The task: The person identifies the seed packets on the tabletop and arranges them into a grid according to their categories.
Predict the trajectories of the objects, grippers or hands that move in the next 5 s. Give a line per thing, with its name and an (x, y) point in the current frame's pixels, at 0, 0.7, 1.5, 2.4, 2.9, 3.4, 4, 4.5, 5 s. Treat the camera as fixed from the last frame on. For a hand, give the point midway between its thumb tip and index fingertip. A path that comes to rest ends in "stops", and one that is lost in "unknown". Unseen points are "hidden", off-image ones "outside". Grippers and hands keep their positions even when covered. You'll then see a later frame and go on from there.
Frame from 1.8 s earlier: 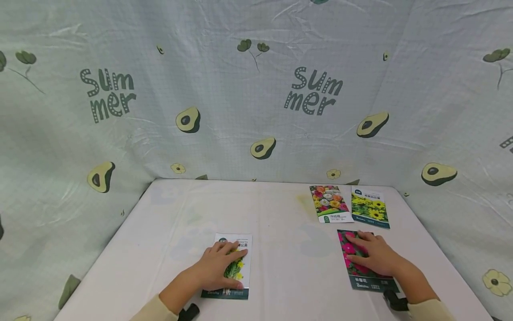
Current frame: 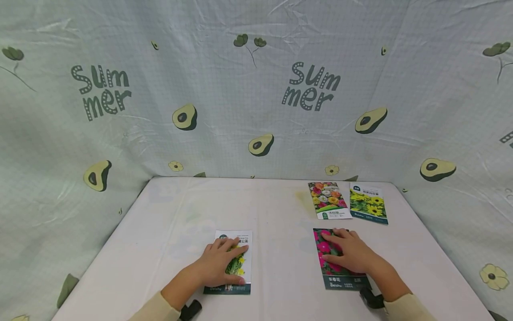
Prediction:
white seed packet with cucumber picture: (230, 261) (232, 261) hidden hidden hidden (242, 259) stops
pink periwinkle seed packet: (341, 259) (329, 260) (318, 260) (309, 262) (305, 261) (302, 260) stops
right hand: (318, 248) (308, 249) (298, 250) (289, 251) (285, 251) unknown

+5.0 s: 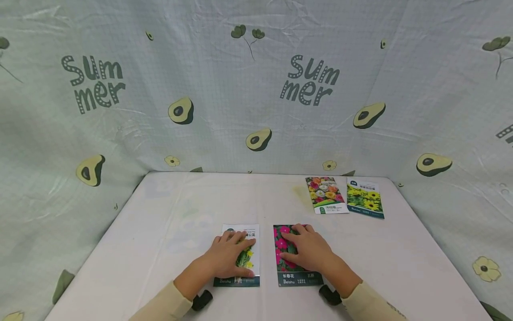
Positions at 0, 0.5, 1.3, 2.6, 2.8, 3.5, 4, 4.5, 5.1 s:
multicolored flower seed packet: (326, 194) (326, 194) (326, 194) (325, 193) (325, 192) (324, 193) (321, 194) (318, 194) (311, 195)
right hand: (276, 246) (276, 246) (304, 192) (312, 190) (312, 191) (310, 191) (307, 191) (304, 191) (297, 191)

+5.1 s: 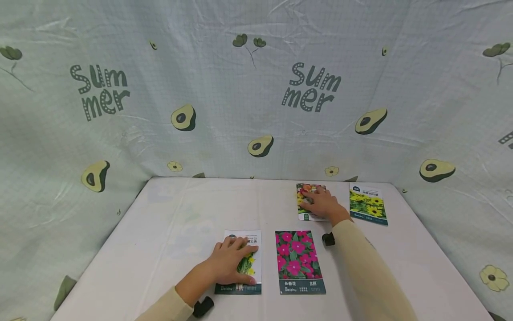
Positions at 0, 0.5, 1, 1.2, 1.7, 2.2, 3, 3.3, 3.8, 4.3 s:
multicolored flower seed packet: (313, 202) (309, 202) (305, 201) (303, 202) (298, 202) (293, 202) (282, 205) (278, 204) (272, 204) (265, 204)
right hand: (299, 199) (295, 199) (291, 198) (289, 198) (284, 198) (279, 199) (267, 201) (264, 201) (257, 200) (251, 201)

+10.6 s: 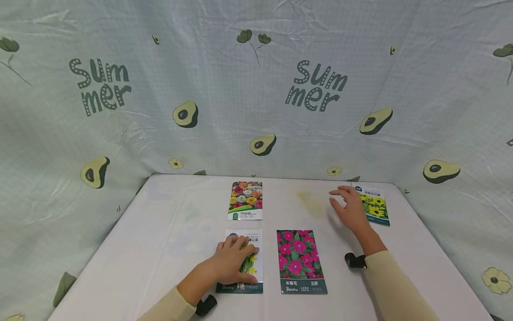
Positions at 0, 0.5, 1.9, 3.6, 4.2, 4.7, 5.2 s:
yellow sunflower seed packet: (370, 205) (370, 205) (371, 204) (362, 206) (357, 205) (350, 204) (346, 204)
right hand: (327, 196) (344, 201) (356, 204) (349, 205) (345, 205) (339, 204) (334, 204)

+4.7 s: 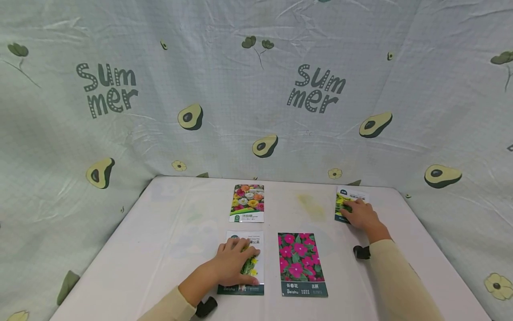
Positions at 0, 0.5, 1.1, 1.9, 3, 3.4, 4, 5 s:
yellow sunflower seed packet: (352, 206) (347, 206) (347, 206) (346, 206) (343, 206) (339, 206) (332, 205) (315, 204)
right hand: (340, 207) (335, 207) (335, 206) (335, 206) (331, 206) (327, 207) (318, 208) (301, 206)

